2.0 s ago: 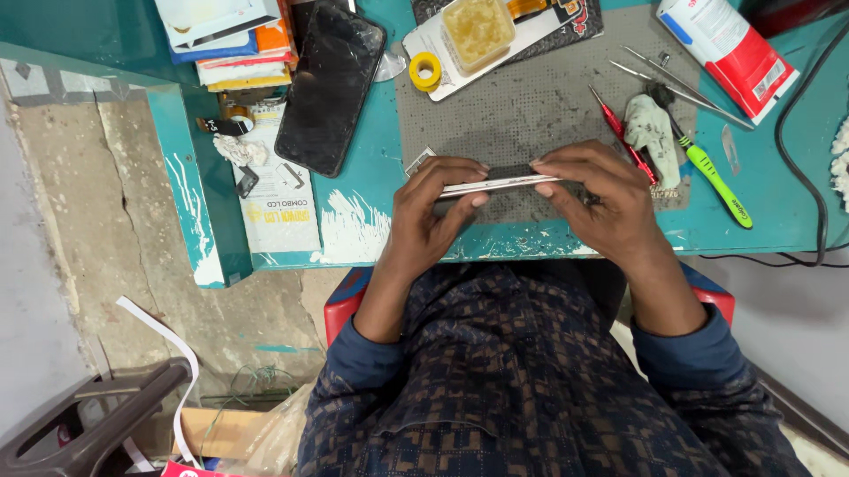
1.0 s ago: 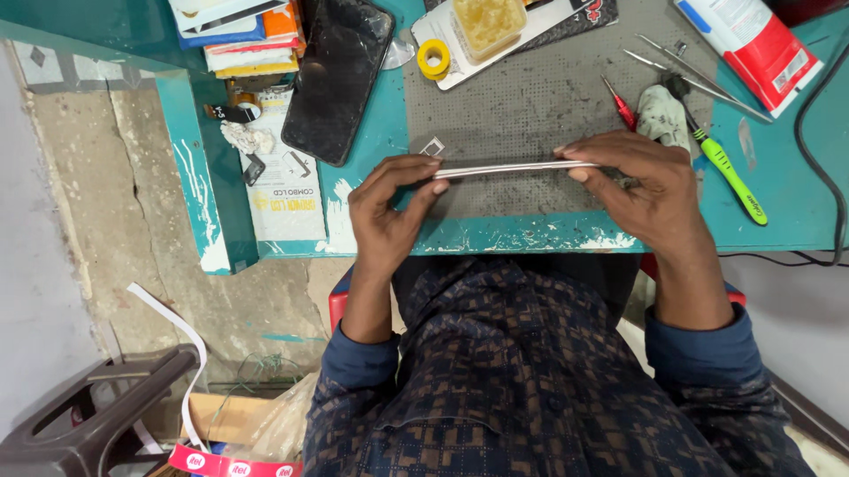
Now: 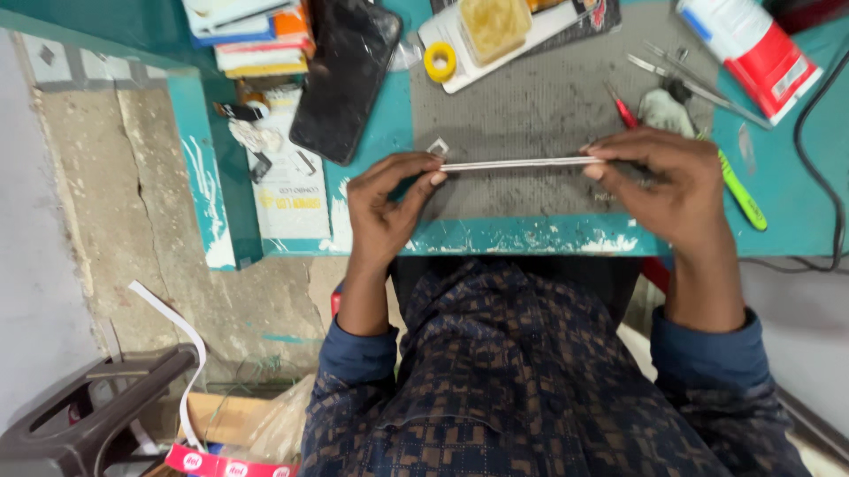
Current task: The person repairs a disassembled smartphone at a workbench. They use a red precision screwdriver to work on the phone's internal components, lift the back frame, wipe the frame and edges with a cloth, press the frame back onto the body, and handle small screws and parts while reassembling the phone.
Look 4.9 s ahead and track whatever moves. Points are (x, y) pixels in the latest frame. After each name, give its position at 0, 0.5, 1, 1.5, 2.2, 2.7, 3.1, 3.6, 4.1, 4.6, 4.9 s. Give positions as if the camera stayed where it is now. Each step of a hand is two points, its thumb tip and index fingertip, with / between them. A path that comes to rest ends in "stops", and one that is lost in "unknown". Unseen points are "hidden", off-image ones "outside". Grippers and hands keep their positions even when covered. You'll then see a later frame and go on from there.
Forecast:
rose-gold Vivo smartphone: (519, 164) (529, 150) (559, 178) (553, 195) (564, 188) (551, 191) (556, 200) (560, 190) (529, 171) (526, 174) (533, 171)
left hand: (441, 175)/(437, 161) (509, 169)/(495, 140) (523, 182)/(521, 156) (517, 194)/(518, 169) (518, 190)/(517, 172) (516, 193)/(512, 174) (517, 203)/(516, 185) (533, 198)/(519, 158) (516, 185)/(512, 165) (521, 189)/(515, 176) (520, 185)/(514, 173)
right hand: (583, 171)/(591, 149) (540, 167)/(553, 145) (552, 186)/(569, 163) (526, 195)/(539, 178) (550, 202)/(576, 166) (581, 196)/(596, 190) (549, 204)/(570, 189) (588, 194)/(603, 177) (542, 181)/(547, 163) (539, 181)/(540, 172) (552, 183)/(557, 160)

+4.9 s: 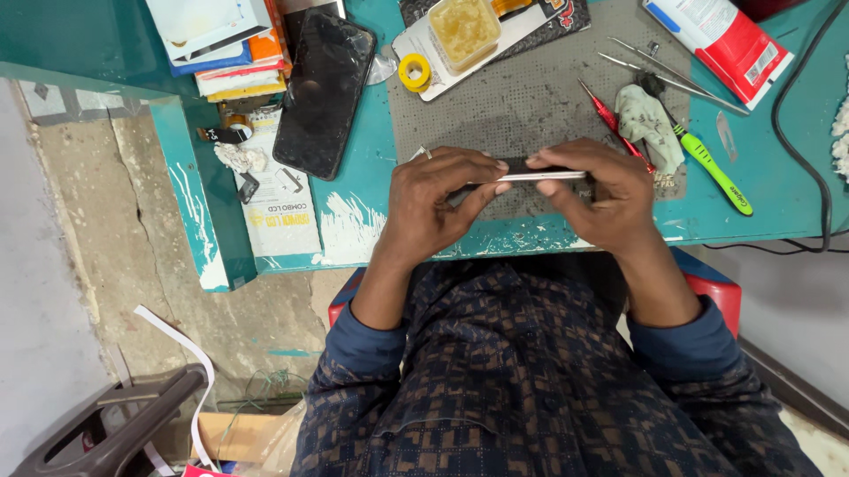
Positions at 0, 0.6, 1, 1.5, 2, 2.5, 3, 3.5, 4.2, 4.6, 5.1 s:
rose-gold Vivo smartphone: (519, 172) (522, 173) (522, 169) (473, 170) (470, 170) (464, 170) (467, 175) (470, 176) (499, 202) (501, 203) (464, 179)
left hand: (506, 186)/(499, 176) (505, 186)/(500, 174) (504, 183)/(496, 168) (458, 183)/(454, 171) (464, 183)/(461, 171) (445, 184)/(437, 163) (439, 190)/(435, 174) (438, 192)/(434, 181) (481, 218)/(484, 196) (486, 220)/(483, 199) (424, 182)/(404, 163)
right hand: (538, 182)/(542, 159) (556, 178)/(557, 160) (569, 170)/(571, 161) (484, 184)/(489, 174) (482, 180)/(479, 175) (484, 178)/(479, 173) (483, 185)/(484, 183) (490, 191)/(494, 182) (524, 200)/(544, 177) (525, 204)/(539, 193) (508, 193)/(515, 170)

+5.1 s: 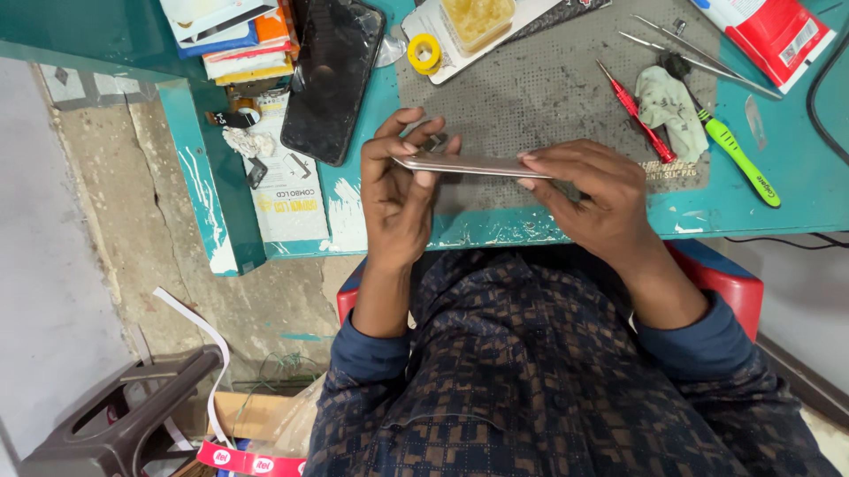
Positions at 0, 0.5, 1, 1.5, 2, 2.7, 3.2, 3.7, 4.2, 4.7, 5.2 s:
rose-gold Vivo smartphone: (475, 166) (467, 169) (481, 174) (494, 185) (518, 181) (547, 175) (544, 165) (530, 179) (520, 186) stops
left hand: (433, 169)/(413, 149) (404, 150)/(414, 123) (425, 145)/(445, 129) (458, 154)/(449, 128) (513, 149)/(501, 119) (484, 125)/(567, 132) (480, 117)/(567, 139) (459, 124)/(592, 135) (450, 129)/(569, 137) stops
right hand: (520, 181)/(527, 157) (524, 212)/(550, 195) (523, 218)/(546, 204) (548, 201)/(499, 175) (555, 175)/(498, 153) (601, 152)/(511, 172) (599, 139)/(509, 158) (583, 150)/(499, 159) (574, 156)/(495, 164) (575, 160)/(500, 168) (575, 162)/(506, 164)

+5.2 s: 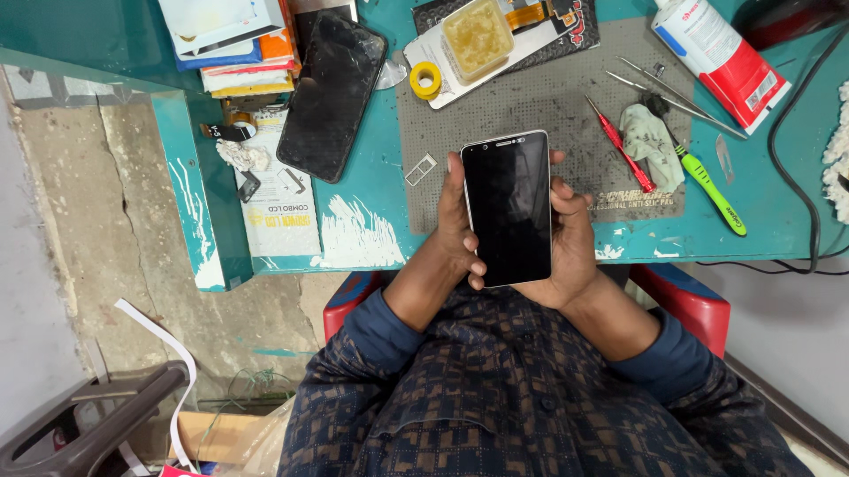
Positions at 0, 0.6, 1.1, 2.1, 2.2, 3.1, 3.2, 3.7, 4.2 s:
rose-gold Vivo smartphone: (508, 209) (509, 209) (528, 213) (459, 264) (470, 269) (471, 276) (472, 275) (471, 274) (479, 280)
SIM card tray: (419, 170) (419, 170) (419, 170) (426, 171) (428, 173) (540, 148) (533, 155) (533, 157) (554, 196)
left hand: (442, 153)/(557, 164) (443, 152)/(556, 162) (456, 176)/(541, 172) (455, 311)/(480, 206) (467, 319)/(493, 208) (466, 326)/(508, 218) (467, 325)/(509, 217) (465, 322)/(508, 215) (476, 320)/(524, 224)
right hand: (561, 187)/(496, 186) (567, 186)/(485, 190) (610, 188)/(496, 203) (440, 176)/(443, 161) (442, 179)/(446, 162) (549, 152)/(554, 138) (550, 160)/(555, 149) (547, 156)/(550, 147) (564, 177)/(573, 164)

